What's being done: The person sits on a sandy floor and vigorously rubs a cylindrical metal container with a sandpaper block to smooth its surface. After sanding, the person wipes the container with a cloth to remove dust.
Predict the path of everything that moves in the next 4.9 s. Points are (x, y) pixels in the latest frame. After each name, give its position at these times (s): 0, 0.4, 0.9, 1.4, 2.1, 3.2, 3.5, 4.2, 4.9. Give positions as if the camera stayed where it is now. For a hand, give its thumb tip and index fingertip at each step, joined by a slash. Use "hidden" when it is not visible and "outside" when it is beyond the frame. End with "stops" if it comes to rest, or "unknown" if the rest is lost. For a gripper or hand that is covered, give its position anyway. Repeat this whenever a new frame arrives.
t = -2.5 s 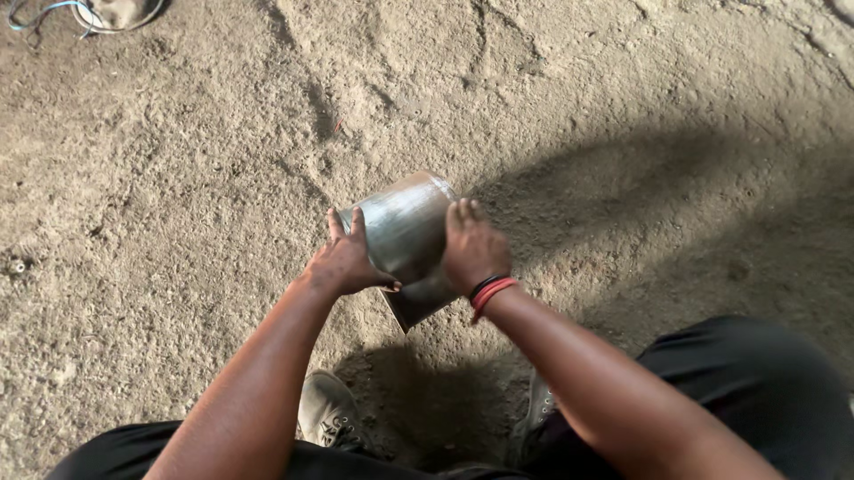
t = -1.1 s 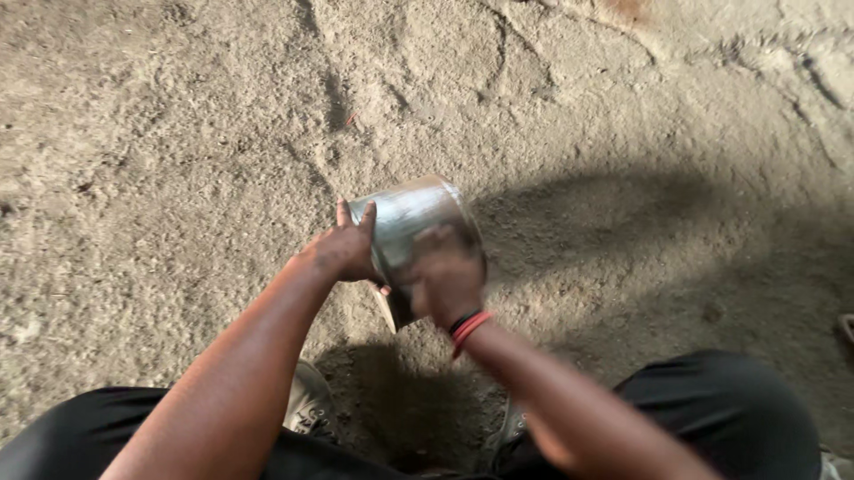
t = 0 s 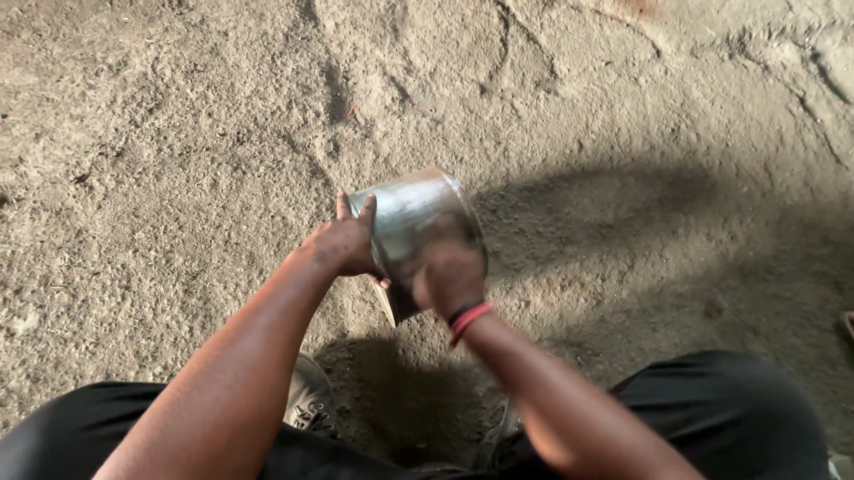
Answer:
left hand: (394, 286)/(368, 194) (393, 284)/(370, 191) (392, 286)/(369, 193) (393, 289)/(371, 192) (396, 277)/(370, 195) (384, 263)/(372, 204) (378, 249)/(367, 198) (385, 257)/(368, 199) (377, 249)/(366, 195)
right hand: (434, 260)/(427, 232) (410, 276)/(409, 277) (436, 255)/(438, 220) (453, 240)/(459, 204) (415, 260)/(414, 226) (429, 243)/(441, 205) (396, 269)/(394, 234) (462, 219)/(463, 198) (400, 262)/(399, 233)

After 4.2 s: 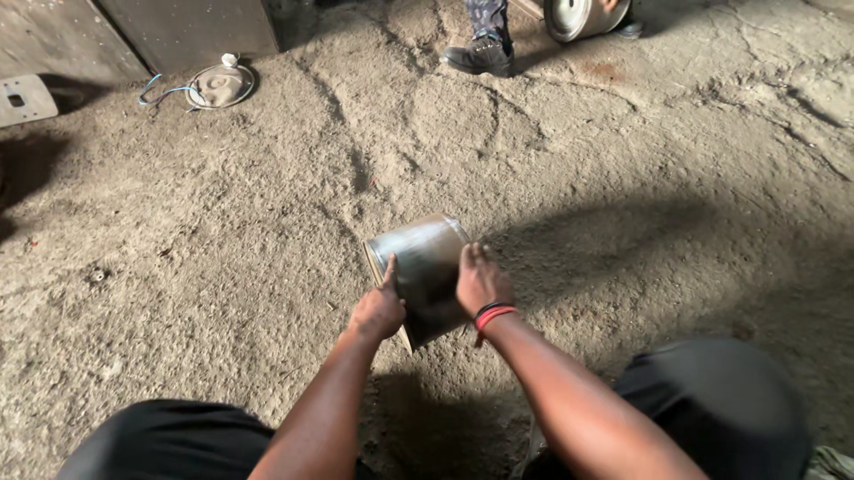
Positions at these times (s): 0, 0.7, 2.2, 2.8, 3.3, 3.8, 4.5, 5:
right hand: (470, 264)/(470, 247) (415, 304)/(413, 279) (464, 267)/(467, 248) (439, 284)/(438, 264) (420, 301)/(422, 279) (420, 305)/(419, 282) (470, 261)/(473, 256) (458, 277)/(465, 248)

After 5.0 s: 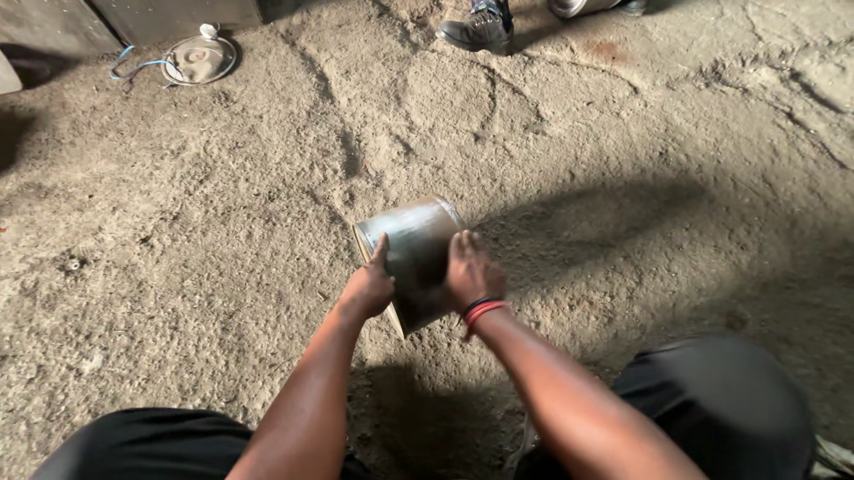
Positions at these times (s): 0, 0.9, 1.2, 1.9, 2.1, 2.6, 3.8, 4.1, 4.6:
cylindrical metal container: (416, 257) (417, 261) (416, 259) (414, 264) (423, 276) (427, 272) (425, 267) (413, 273) (418, 266)
left hand: (390, 280)/(379, 234) (389, 282)/(379, 235) (387, 280)/(379, 231) (377, 260)/(390, 283) (374, 259)/(383, 281) (368, 256)/(386, 271) (367, 233)/(383, 260) (381, 249)/(379, 267) (379, 234)/(377, 255)
right hand: (454, 264)/(461, 233) (459, 246)/(459, 225) (419, 276)/(431, 252) (456, 266)/(450, 243) (413, 282)/(409, 263) (407, 290)/(407, 274) (402, 315)/(401, 282) (425, 262)/(425, 242) (418, 249)/(419, 226)

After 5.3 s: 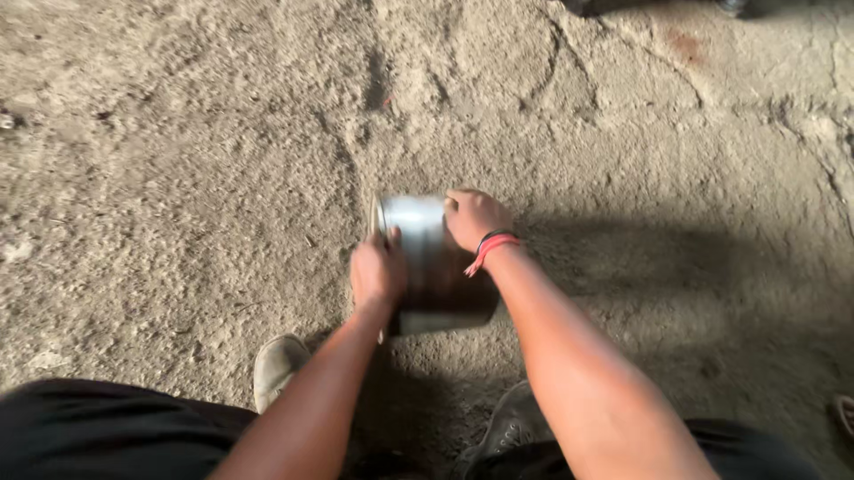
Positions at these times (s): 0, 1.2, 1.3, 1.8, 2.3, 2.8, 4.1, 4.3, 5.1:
cylindrical metal container: (432, 264) (435, 241) (434, 244) (426, 252) (439, 264) (434, 242) (439, 247) (441, 250) (441, 260)
small dark sandpaper piece: hidden hidden hidden (450, 220) hidden hidden hidden hidden (477, 214)
left hand: (396, 230)/(387, 250) (402, 180)/(389, 198) (400, 187)/(387, 204) (392, 210)/(384, 226) (406, 225)/(397, 241) (396, 186)/(387, 203) (408, 185)/(394, 202) (413, 199)/(400, 214) (407, 215)/(399, 231)
right hand: (450, 203)/(450, 202) (452, 287)/(467, 253) (452, 273)/(468, 244) (449, 210)/(458, 196) (465, 200)/(468, 199) (445, 287)/(458, 254) (455, 287)/(475, 254) (468, 240)/(490, 218) (465, 205)/(485, 206)

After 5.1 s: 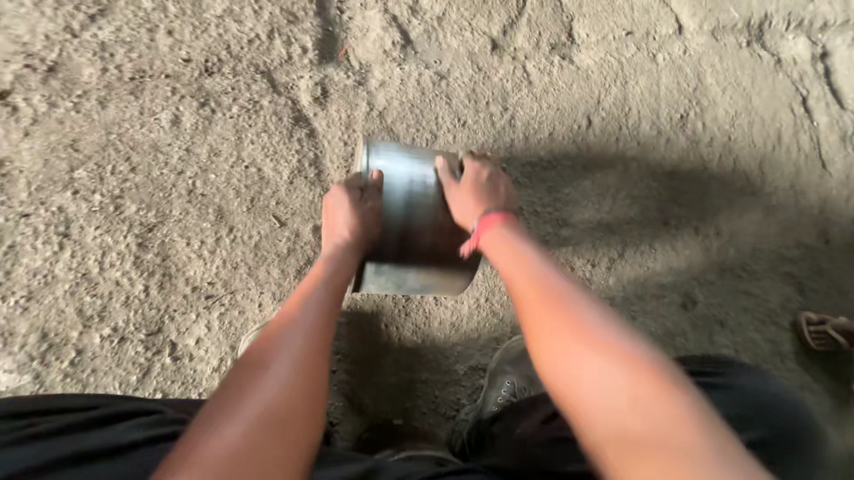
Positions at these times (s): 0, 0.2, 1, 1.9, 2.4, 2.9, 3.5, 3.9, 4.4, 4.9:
small dark sandpaper piece: (454, 167) (452, 187) (423, 222) (428, 227) (421, 214) (439, 191) (416, 214) (456, 187) (438, 178) (440, 179)
left hand: (378, 173)/(371, 192) (381, 163)/(373, 180) (366, 155)/(356, 176) (370, 165)/(366, 189) (372, 170)/(366, 193) (364, 172)/(370, 186) (374, 172)/(372, 187) (375, 177)/(382, 201) (383, 181)/(380, 203) (374, 179)/(376, 198)
right hand: (440, 157)/(462, 157) (442, 170)/(461, 150) (411, 229)/(434, 188) (422, 242)/(437, 200) (421, 225)/(428, 190) (445, 194)/(447, 160) (417, 223)/(423, 190) (455, 178)/(456, 155) (440, 164)/(439, 147) (441, 173)/(443, 155)

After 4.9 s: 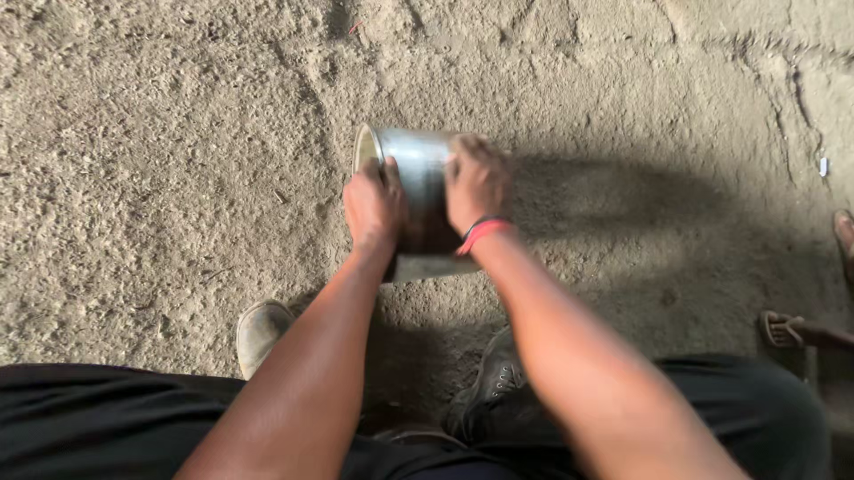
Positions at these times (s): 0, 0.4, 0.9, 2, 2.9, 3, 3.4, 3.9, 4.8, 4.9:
cylindrical metal container: (422, 203) (426, 202) (425, 200) (411, 200) (408, 198) (404, 194) (402, 193) (408, 186) (414, 188) (417, 191)
small dark sandpaper piece: (452, 167) (467, 159) (481, 169) hidden hidden hidden hidden hidden hidden hidden
left hand: (389, 160)/(387, 180) (385, 154)/(381, 177) (382, 148)/(373, 171) (361, 136)/(353, 163) (363, 134)/(363, 159) (357, 128)/(360, 156) (352, 118)/(359, 142) (350, 111)/(362, 145) (352, 109)/(363, 137) (350, 109)/(365, 137)
right hand: (455, 160)/(457, 143) (469, 154)/(469, 142) (480, 164)/(484, 147) (471, 219)/(489, 183) (451, 199)/(466, 170) (450, 193)/(466, 163) (430, 180)/(441, 152) (369, 257)/(366, 216) (395, 199)/(403, 178) (370, 213)/(375, 176)

